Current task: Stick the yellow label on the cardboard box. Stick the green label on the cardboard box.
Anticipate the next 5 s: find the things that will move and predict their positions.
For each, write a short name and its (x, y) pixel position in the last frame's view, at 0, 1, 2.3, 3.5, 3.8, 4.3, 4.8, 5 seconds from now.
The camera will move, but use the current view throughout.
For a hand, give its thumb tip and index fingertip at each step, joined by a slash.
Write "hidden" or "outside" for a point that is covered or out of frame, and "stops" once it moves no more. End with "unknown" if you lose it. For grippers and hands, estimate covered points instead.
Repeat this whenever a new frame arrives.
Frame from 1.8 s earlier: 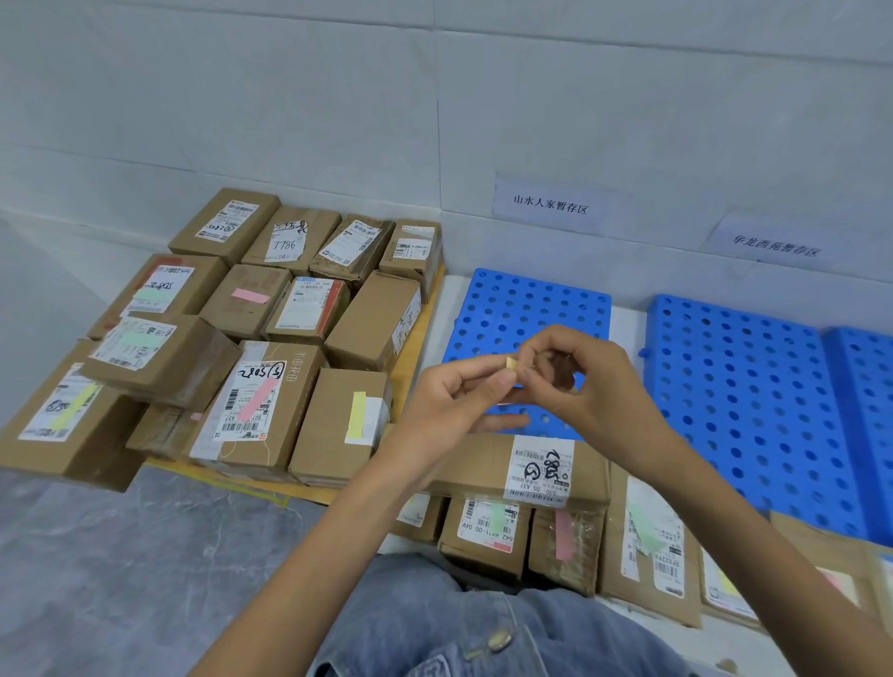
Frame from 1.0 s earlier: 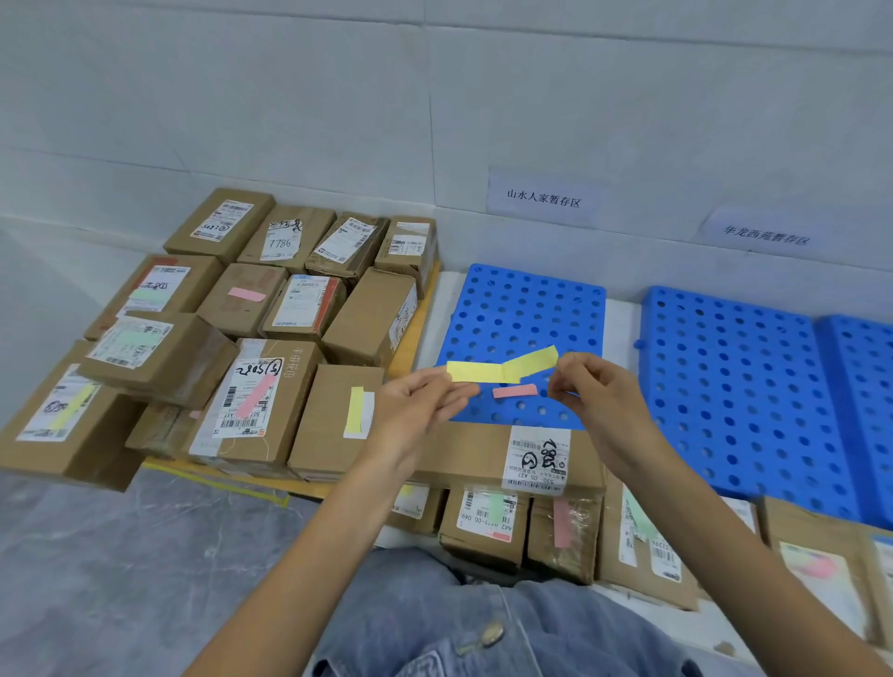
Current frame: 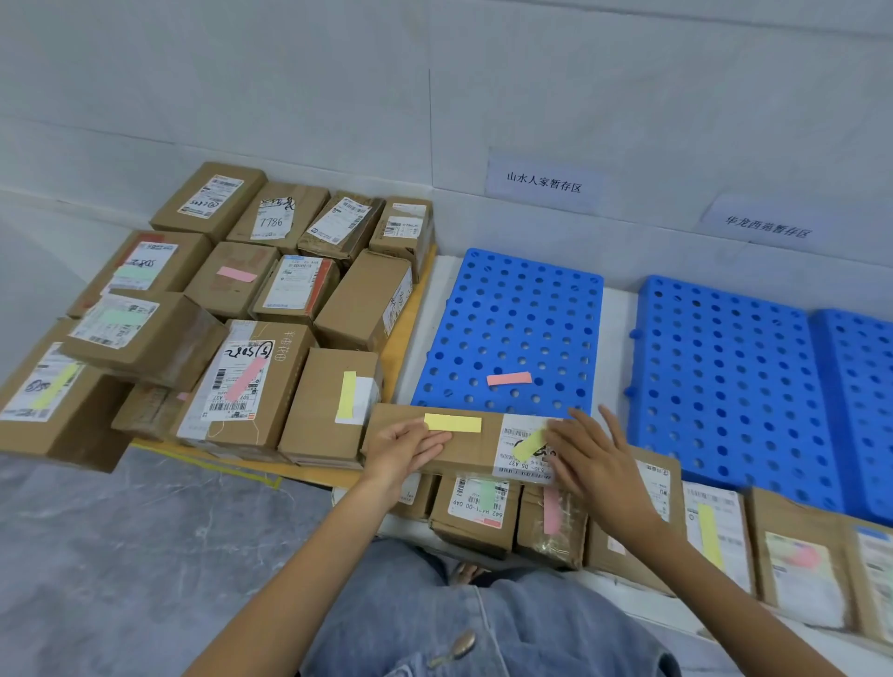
long narrow cardboard box: (472, 444) (489, 439) (464, 382) (302, 367) stops
small cardboard box with red tape: (294, 286) (294, 286) (294, 286) (294, 286) (292, 282) (267, 222) (466, 311) (498, 399)
pad of yellow sticky labels: (452, 423) (451, 423) hidden (481, 385) stops
single yellow sticky label: (529, 445) (526, 447) (373, 352) stops
left hand: (427, 426)/(432, 423) (428, 425)/(432, 424) (371, 366)/(375, 339) (260, 261)/(268, 255) (263, 291)/(268, 282) (235, 226)/(230, 213) (433, 327)/(431, 307) (467, 416)/(464, 397)
right hand: (551, 450)/(549, 434) (535, 486)/(512, 453) (576, 369)/(567, 363) (297, 259)/(298, 253) (299, 295)/(304, 283) (293, 237)/(286, 221) (495, 328)/(497, 293) (526, 415)/(526, 382)

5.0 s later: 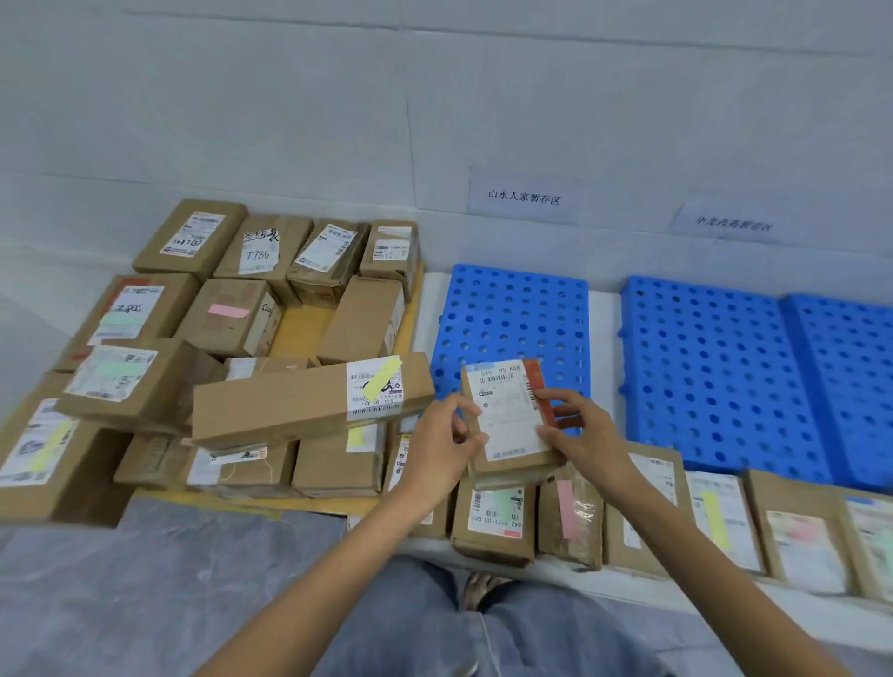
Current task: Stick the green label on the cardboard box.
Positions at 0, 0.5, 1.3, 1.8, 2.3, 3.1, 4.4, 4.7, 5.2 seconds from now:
small cardboard box with red tape: (509, 415) (503, 469) stops
pad of green sticky labels: (538, 431) (538, 431) (558, 387) (556, 388) (501, 459) (496, 420) (538, 404) (521, 414) (520, 422)
left hand: (484, 435)/(479, 417) (467, 441)/(467, 442) (476, 407)/(488, 397) (531, 397)/(543, 381) (457, 426)/(473, 418) (488, 421)/(483, 407) (523, 395)/(554, 386) (526, 409)/(562, 401) (531, 418)/(562, 411)
right hand: (539, 428)/(536, 396) (559, 426)/(556, 419) (561, 393)/(563, 375) (568, 375)/(569, 378) (557, 401)/(553, 406) (500, 417)/(496, 393) (523, 415)/(506, 380) (515, 422)/(518, 405) (517, 424)/(522, 421)

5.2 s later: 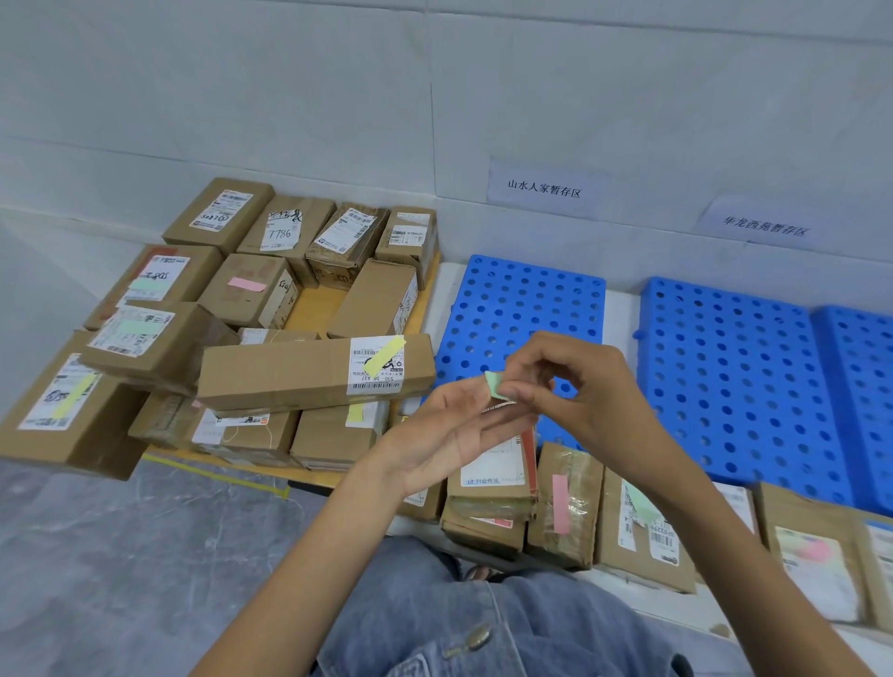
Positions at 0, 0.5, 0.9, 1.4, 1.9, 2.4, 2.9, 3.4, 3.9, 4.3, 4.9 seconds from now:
pad of green sticky labels: (495, 385) (505, 378) (497, 366) (470, 365) (474, 379) (469, 377) (497, 357) (494, 357) (485, 364) (488, 365) (491, 374)
left hand: (509, 384)/(546, 385) (494, 362)/(541, 369) (504, 370)/(506, 355) (474, 365)/(481, 352) (481, 375)/(490, 350) (469, 370)/(474, 354) (488, 372)/(487, 357) (491, 365)/(488, 358) (482, 369)/(483, 356) (479, 359)/(485, 350) (491, 360)/(497, 362)
right hand: (497, 392)/(502, 389) (495, 394)/(501, 376) (494, 381)/(494, 353) (500, 395)/(508, 381) (500, 413)/(504, 404) (505, 388)/(493, 389) (490, 368)/(491, 338) (489, 372)/(487, 329) (477, 379)/(476, 336) (484, 378)/(477, 334) (494, 365)/(479, 336)

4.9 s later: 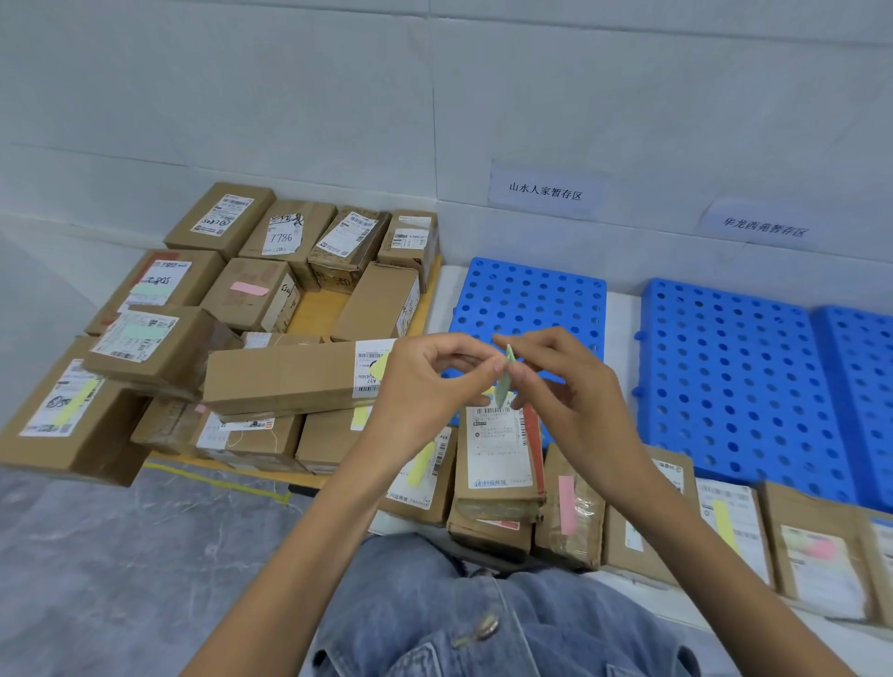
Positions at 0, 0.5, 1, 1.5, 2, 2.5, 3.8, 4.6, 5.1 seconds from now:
pad of green sticky labels: (505, 374) (486, 361) (501, 367) (493, 356) (497, 360) (498, 361) (520, 350) (530, 354) (562, 382)
single green sticky label: hidden hidden hidden hidden hidden hidden hidden (506, 331) (463, 335)
left hand: (503, 360)/(509, 362) (501, 368)/(504, 350) (510, 369)/(514, 350) (508, 357)/(505, 341) (510, 361)/(512, 344) (517, 362)/(517, 346) (510, 352)/(515, 355) (487, 326)/(498, 328) (438, 330)/(450, 331)
right hand: (507, 365)/(491, 336) (527, 357)/(510, 345) (531, 354)/(519, 337) (532, 345)/(515, 329) (531, 347)/(518, 327) (535, 352)/(522, 328) (514, 363)/(517, 333) (552, 359)/(542, 342) (584, 395)/(579, 385)

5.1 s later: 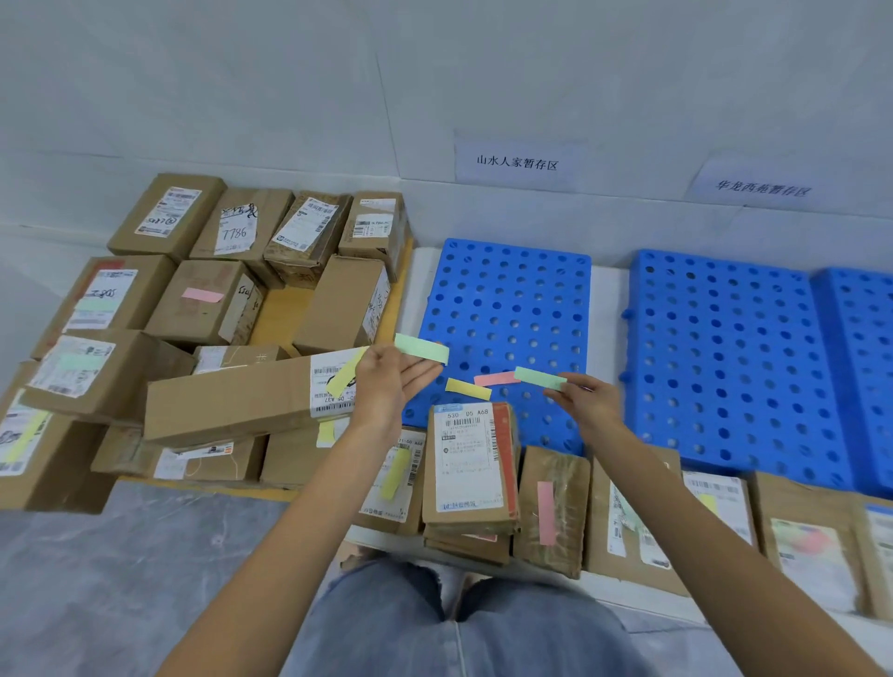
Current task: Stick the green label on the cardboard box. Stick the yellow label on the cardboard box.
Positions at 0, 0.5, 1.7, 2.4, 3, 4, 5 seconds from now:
small cardboard box with red tape: (470, 463) (470, 463) (477, 455) (356, 259) (260, 296) (266, 310) (266, 310)
plain-topped cardboard box: (342, 303) (342, 303) (342, 303) (342, 303) (342, 303) (341, 265) (465, 439)
pad of green sticky labels: (540, 378) hidden (552, 393) stops
single green sticky label: (421, 348) (449, 361) (487, 432) (266, 304) stops
left hand: (393, 345)/(406, 345) (432, 353)/(436, 360) (448, 446)/(446, 430) (300, 227)/(291, 210) (222, 269)/(232, 269) (276, 251)/(292, 231) (459, 436)/(436, 406)
right hand: (563, 393)/(558, 382) (502, 354)/(491, 365) (480, 436)/(501, 410) (393, 233)/(403, 176) (247, 273)/(264, 239) (352, 253)/(369, 252) (504, 414)/(488, 415)

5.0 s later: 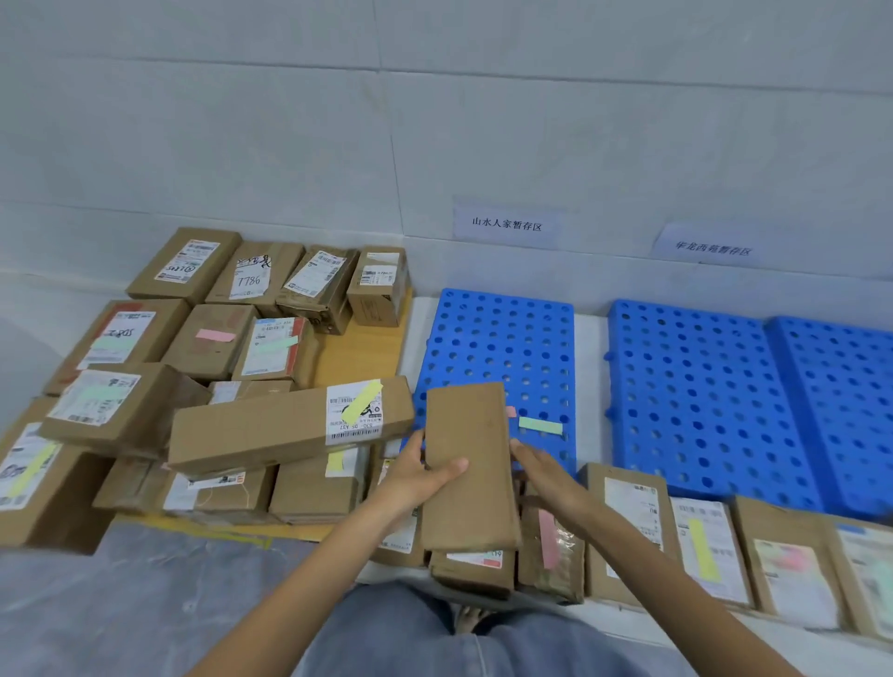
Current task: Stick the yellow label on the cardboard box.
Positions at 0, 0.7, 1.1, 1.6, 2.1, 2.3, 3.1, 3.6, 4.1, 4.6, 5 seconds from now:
plain-topped cardboard box: (469, 466) (465, 515) stops
pad of pink sticky labels: (511, 412) (490, 415) (495, 402) hidden hidden hidden hidden hidden hidden hidden hidden
left hand: (467, 457)/(443, 433) (415, 422)/(423, 421) (409, 425)/(427, 420) (406, 408)/(423, 408) (391, 421)/(410, 419) (389, 423)/(406, 419) (482, 437)/(470, 422) (475, 449)/(468, 427) (471, 442)/(461, 423) (459, 434)/(467, 425) (458, 434)/(462, 432)
right hand: (506, 437)/(490, 441) (505, 418)/(502, 403) (506, 409)/(510, 401) (493, 419)/(491, 407) (496, 422)/(484, 417) (483, 417)/(486, 410) (458, 419)/(469, 407) (459, 424)/(460, 421) (467, 433)/(462, 434) (445, 443)/(456, 427) (442, 429)/(463, 415)

